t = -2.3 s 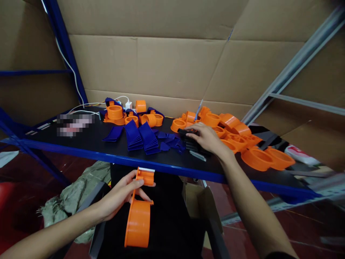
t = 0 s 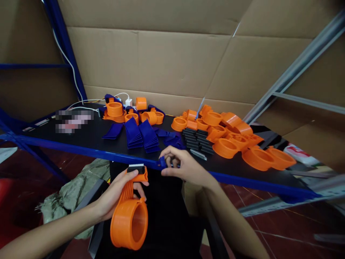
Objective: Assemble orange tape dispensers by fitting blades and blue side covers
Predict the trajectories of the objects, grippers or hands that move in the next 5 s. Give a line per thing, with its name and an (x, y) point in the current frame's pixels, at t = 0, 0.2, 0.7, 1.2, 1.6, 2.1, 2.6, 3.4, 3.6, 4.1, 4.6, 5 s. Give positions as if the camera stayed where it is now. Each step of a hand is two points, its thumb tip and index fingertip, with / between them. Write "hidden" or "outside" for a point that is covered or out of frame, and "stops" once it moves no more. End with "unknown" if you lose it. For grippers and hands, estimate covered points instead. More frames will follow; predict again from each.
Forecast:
small blue side cover: (163, 163) (156, 169) (150, 176) (150, 180) (151, 178) (151, 176) (149, 174) (145, 179) stops
left hand: (139, 169)/(143, 176) (141, 173)/(145, 176) (141, 172)/(143, 177) (141, 173)/(143, 180) (141, 172)/(142, 180) (141, 171)/(144, 175) (139, 170)/(141, 176) (140, 173)/(143, 181) (140, 172)/(143, 180) (141, 176)/(141, 180) (143, 178)/(145, 181) (143, 178)/(145, 184)
right hand: (160, 171)/(162, 159) (152, 175)/(156, 169) (147, 186)/(150, 171) (148, 191)/(150, 174) (154, 180)/(149, 175) (153, 182)/(145, 171) (151, 180)/(148, 162) (149, 186)/(145, 174) (149, 186)/(146, 175) (148, 187)/(145, 175) (148, 184)/(147, 171) (148, 186)/(146, 175)

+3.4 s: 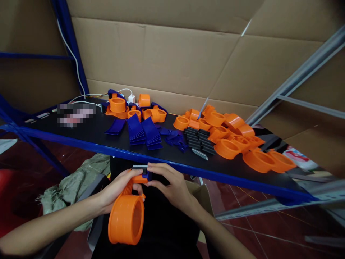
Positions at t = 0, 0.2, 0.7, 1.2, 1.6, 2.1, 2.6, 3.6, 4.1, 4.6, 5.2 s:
orange tape dispenser body: (127, 210) (127, 210) (127, 209) (127, 211) (127, 211) (126, 211) (125, 208) (132, 220) (134, 218) (144, 213) (147, 209)
black roller: (140, 170) (140, 170) (140, 169) (140, 170) (140, 170) (140, 170) (140, 171) (140, 174) (140, 177) (143, 172) hidden
small blue side cover: (148, 175) (147, 175) (147, 176) (148, 174) (147, 176) (148, 175) (147, 176) (149, 180) (149, 182) (152, 174) (126, 172)
left hand: (142, 169)/(144, 177) (142, 168)/(144, 176) (143, 172)/(143, 176) (145, 174)/(147, 177) (145, 174)/(147, 180) (144, 174)/(145, 180) (143, 175)/(146, 183) (146, 178)/(146, 177) (146, 181)/(146, 177) (137, 175)/(146, 163) (125, 171)/(148, 168)
right hand: (151, 182)/(147, 171) (150, 182)/(148, 171) (149, 183)/(147, 171) (149, 180)/(149, 168) (149, 182)/(147, 172) (149, 182)/(148, 169) (149, 184)/(147, 171) (151, 187)/(153, 176) (154, 186)/(151, 187) (160, 180)/(156, 178) (146, 200)/(139, 201)

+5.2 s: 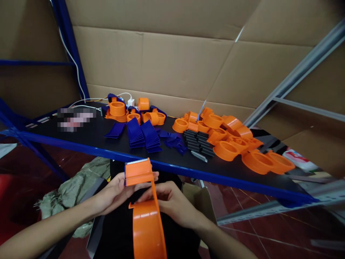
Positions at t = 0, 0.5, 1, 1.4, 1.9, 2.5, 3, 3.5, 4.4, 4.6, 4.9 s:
orange tape dispenser body: (147, 212) (139, 205) (140, 196) (143, 187) (142, 194) (135, 202) (135, 199) (159, 159) (168, 117) stops
small blue side cover: (126, 175) (129, 170) (129, 167) (125, 165) (127, 176) (131, 222) (131, 218) (136, 139) hidden hidden hidden
blue plastic flap: (150, 133) (150, 133) (148, 147) (146, 162) (148, 175) (152, 204) (153, 203) (162, 144) hidden hidden hidden
orange tape dispenser body: (181, 125) (181, 125) (181, 125) (181, 125) (181, 125) (181, 125) (181, 125) (181, 125) (181, 125) (180, 124) (181, 109)
left hand: (124, 175)/(147, 171) (134, 174)/(139, 164) (134, 167)/(138, 160) (132, 167)/(131, 159) (137, 178)/(132, 163) (139, 225)/(143, 181) (139, 223)/(143, 179) (128, 173)/(132, 151) (150, 193)/(157, 194) (152, 195)/(158, 197) (149, 189)/(157, 192)
right hand: (146, 203)/(139, 204) (161, 139)/(160, 139) unknown

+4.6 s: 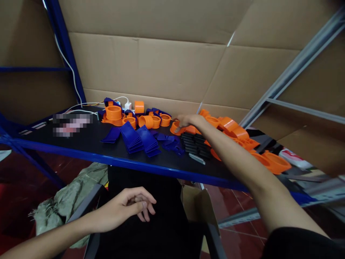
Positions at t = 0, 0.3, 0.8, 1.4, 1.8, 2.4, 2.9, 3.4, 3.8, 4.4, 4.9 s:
orange tape dispenser body: (177, 127) (177, 113) (127, 208) (134, 220) (136, 222) (139, 229) (135, 227) (135, 225) (135, 224) (147, 216) (142, 213)
serrated metal blade: hidden hidden hidden (195, 158) (183, 173) (151, 179) (150, 177) (149, 176) (149, 176) (141, 169) (141, 166)
black roller: hidden hidden hidden hidden hidden hidden hidden hidden (190, 148) (149, 172) (141, 171)
left hand: (150, 202)/(156, 203) (147, 195)/(155, 198) (134, 173)/(139, 163) (141, 180)/(145, 172) (144, 183)/(147, 175) (147, 186)/(151, 182) (145, 181)/(150, 179) (144, 179)/(149, 179) (144, 180)/(149, 180) (143, 178)/(145, 171) (140, 178)/(141, 168)
right hand: (172, 125)/(172, 120) (177, 119)/(175, 107) (145, 243)/(139, 211) (202, 160)/(199, 161) (184, 172)/(184, 172) (153, 178)/(153, 177) (178, 148)/(174, 142) (189, 148)/(187, 145) (189, 150)/(188, 148) (154, 175)/(147, 169) (146, 173)/(148, 171)

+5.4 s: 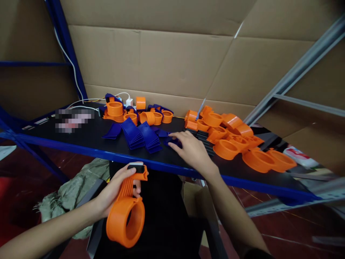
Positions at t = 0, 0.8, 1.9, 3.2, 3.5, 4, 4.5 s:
orange tape dispenser body: (127, 211) (125, 214) (125, 220) (130, 226) (132, 228) (142, 225) (148, 209)
serrated metal blade: (136, 163) (138, 165) (138, 171) (139, 172) (138, 175) (140, 173) (136, 167)
black roller: (136, 169) (138, 171) (139, 175) (138, 177) (137, 181) (140, 179) (140, 172)
small blue side cover: hidden (180, 137) (148, 178) (147, 182) (146, 187) (150, 181) (148, 172)
left hand: (137, 168)/(142, 164) (139, 168)/(143, 173) (140, 171)/(143, 179) (145, 181)/(145, 181) (144, 186)/(143, 182) (140, 191)/(147, 170) (140, 181)/(142, 165)
right hand: (170, 145)/(169, 138) (178, 144)/(175, 137) (146, 187)/(146, 173) (149, 191)/(148, 176) (151, 192)/(148, 179) (153, 186)/(151, 179) (150, 209)/(148, 198)

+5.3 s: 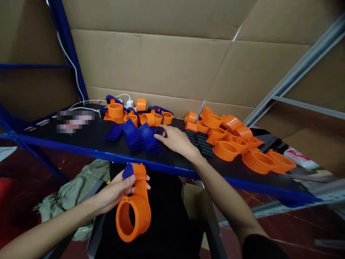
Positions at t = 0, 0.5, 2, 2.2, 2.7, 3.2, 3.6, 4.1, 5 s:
orange tape dispenser body: (135, 208) (129, 201) (133, 193) (135, 205) (135, 210) (135, 215) (158, 178) (159, 140) (160, 110)
serrated metal blade: hidden hidden (124, 191) (125, 203) (124, 208) (125, 212) hidden hidden hidden
small blue side cover: (128, 171) (126, 166) (129, 211) (131, 225) (129, 232) (128, 237) (134, 158) (142, 127) (149, 100)
blue plastic flap: (149, 135) (151, 130) (149, 198) (152, 206) (151, 211) (152, 216) (160, 158) (160, 127) (159, 102)
left hand: (135, 176)/(142, 171) (129, 162)/(142, 165) (138, 215)/(133, 171) (139, 227)/(139, 180) (136, 230)/(142, 184) (137, 239)/(145, 189) (127, 179)/(127, 152) (143, 185)/(151, 180) (146, 187)/(153, 191)
right hand: (156, 134)/(159, 127) (160, 123)/(160, 124) (152, 193)/(149, 177) (153, 196)/(154, 189) (156, 198)/(156, 194) (157, 200)/(157, 193) (168, 161)/(157, 151) unknown

